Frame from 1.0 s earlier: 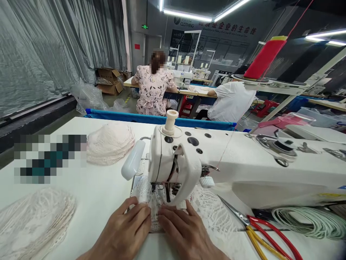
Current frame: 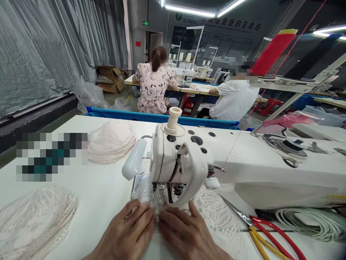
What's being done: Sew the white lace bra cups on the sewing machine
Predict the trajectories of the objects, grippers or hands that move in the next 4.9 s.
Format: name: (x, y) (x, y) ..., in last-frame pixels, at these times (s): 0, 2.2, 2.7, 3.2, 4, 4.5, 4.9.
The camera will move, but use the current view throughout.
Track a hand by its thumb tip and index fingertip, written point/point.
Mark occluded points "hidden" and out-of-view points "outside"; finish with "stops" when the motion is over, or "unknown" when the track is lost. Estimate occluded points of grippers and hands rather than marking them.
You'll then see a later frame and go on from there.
white lace bra cup: (154, 204) (129, 238) outside (140, 256) (141, 248) stops
right hand: (168, 220)/(162, 226) (146, 258)/(154, 246) (163, 255)/(152, 251) (163, 239)/(157, 237) (161, 240)/(161, 244) (159, 245)/(161, 239) (156, 251)/(157, 234)

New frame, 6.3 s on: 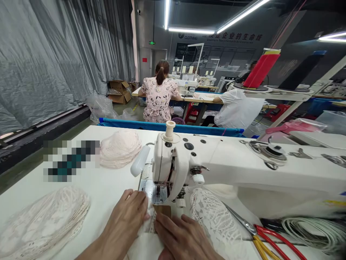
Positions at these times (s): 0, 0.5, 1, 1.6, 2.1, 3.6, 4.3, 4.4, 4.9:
white lace bra cup: (148, 237) (143, 198) (138, 184) (140, 184) (137, 180) hidden hidden hidden hidden
right hand: (154, 253)/(156, 224) (154, 252)/(158, 206) (157, 257)/(158, 213) (157, 250)/(159, 210) (156, 242)/(159, 212) unknown

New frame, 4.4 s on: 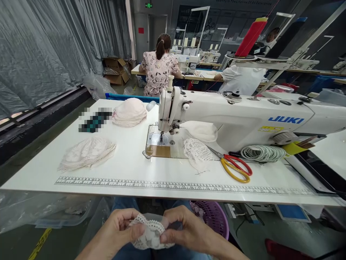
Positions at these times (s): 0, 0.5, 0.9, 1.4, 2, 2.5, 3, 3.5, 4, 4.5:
white lace bra cup: (150, 233) (149, 235) (152, 236) (153, 233) (158, 234) (158, 235) (138, 192) (151, 150) (155, 142) (152, 136)
left hand: (148, 225)/(147, 229) (147, 218)/(141, 221) (151, 225)/(150, 224) (153, 219)/(150, 227) (155, 235)/(152, 236) (158, 235)/(155, 239) (150, 170)/(147, 177) (159, 144)/(160, 144) (161, 142)/(161, 145) (164, 139)/(166, 139)
right hand: (160, 244)/(160, 243) outside/(168, 246) outside/(166, 244) (157, 245)/(166, 240) (165, 241)/(171, 242) (158, 239)/(165, 237) (153, 184)/(163, 191) (167, 147)/(161, 148) (163, 151)/(161, 150) (163, 149)/(162, 146)

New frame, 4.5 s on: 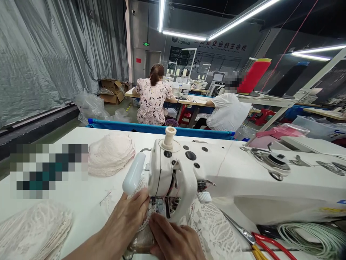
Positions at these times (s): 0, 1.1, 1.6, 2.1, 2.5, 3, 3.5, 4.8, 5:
left hand: (154, 212)/(158, 208) (150, 216)/(155, 224) unknown
right hand: (151, 243)/(151, 221) (160, 242)/(156, 226) (174, 232)/(184, 248) (165, 241)/(169, 243) (165, 225)/(160, 221) (163, 226)/(163, 226) (160, 228)/(158, 218) stops

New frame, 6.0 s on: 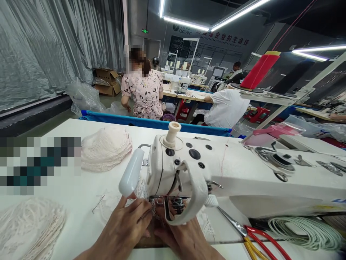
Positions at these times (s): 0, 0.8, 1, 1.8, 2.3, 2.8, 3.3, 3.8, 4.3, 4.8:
white lace bra cup: (130, 198) (130, 197) (130, 197) (130, 197) (130, 197) (130, 198) (131, 197) (127, 190) (151, 258) (157, 242)
left hand: (159, 225)/(154, 218) (156, 218)/(154, 215) (153, 216)/(152, 217) (153, 217)/(152, 218) (156, 226)/(153, 215) (158, 223)/(156, 215) (152, 220)/(146, 224) (151, 204)/(148, 206) (125, 242)/(148, 209) (143, 227)/(148, 232)
right hand: (156, 222)/(156, 208) (157, 222)/(160, 214) (158, 223)/(158, 215) (161, 221)/(159, 211) (161, 222)/(158, 209) (152, 234)/(154, 213) (151, 238)/(154, 212) (166, 218)/(178, 219) (168, 239)/(164, 221) (157, 234)/(154, 230)

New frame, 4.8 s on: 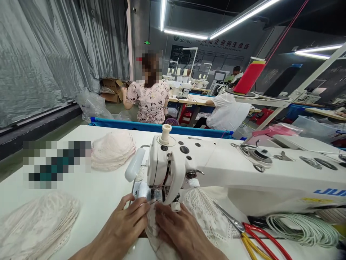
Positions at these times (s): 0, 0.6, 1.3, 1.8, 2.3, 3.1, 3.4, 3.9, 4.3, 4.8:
white lace bra cup: (158, 231) (159, 218) (155, 209) (158, 210) (158, 207) stops
left hand: (145, 217)/(150, 223) (147, 215)/(154, 210) (148, 224)/(154, 217) (150, 220)/(157, 214) (149, 221)/(157, 214) (144, 222)/(155, 215) (144, 220)/(155, 212) (149, 224)/(157, 222) (147, 224)/(156, 222) (147, 223)/(158, 216)
right hand: (158, 225)/(155, 221) (167, 205)/(154, 204) (152, 250)/(155, 224) (159, 231)/(160, 233) (160, 230)/(161, 233) (161, 229)/(163, 232) (160, 229)/(162, 231) (156, 234)/(162, 238) (155, 241)/(163, 240) (158, 247)/(162, 239)

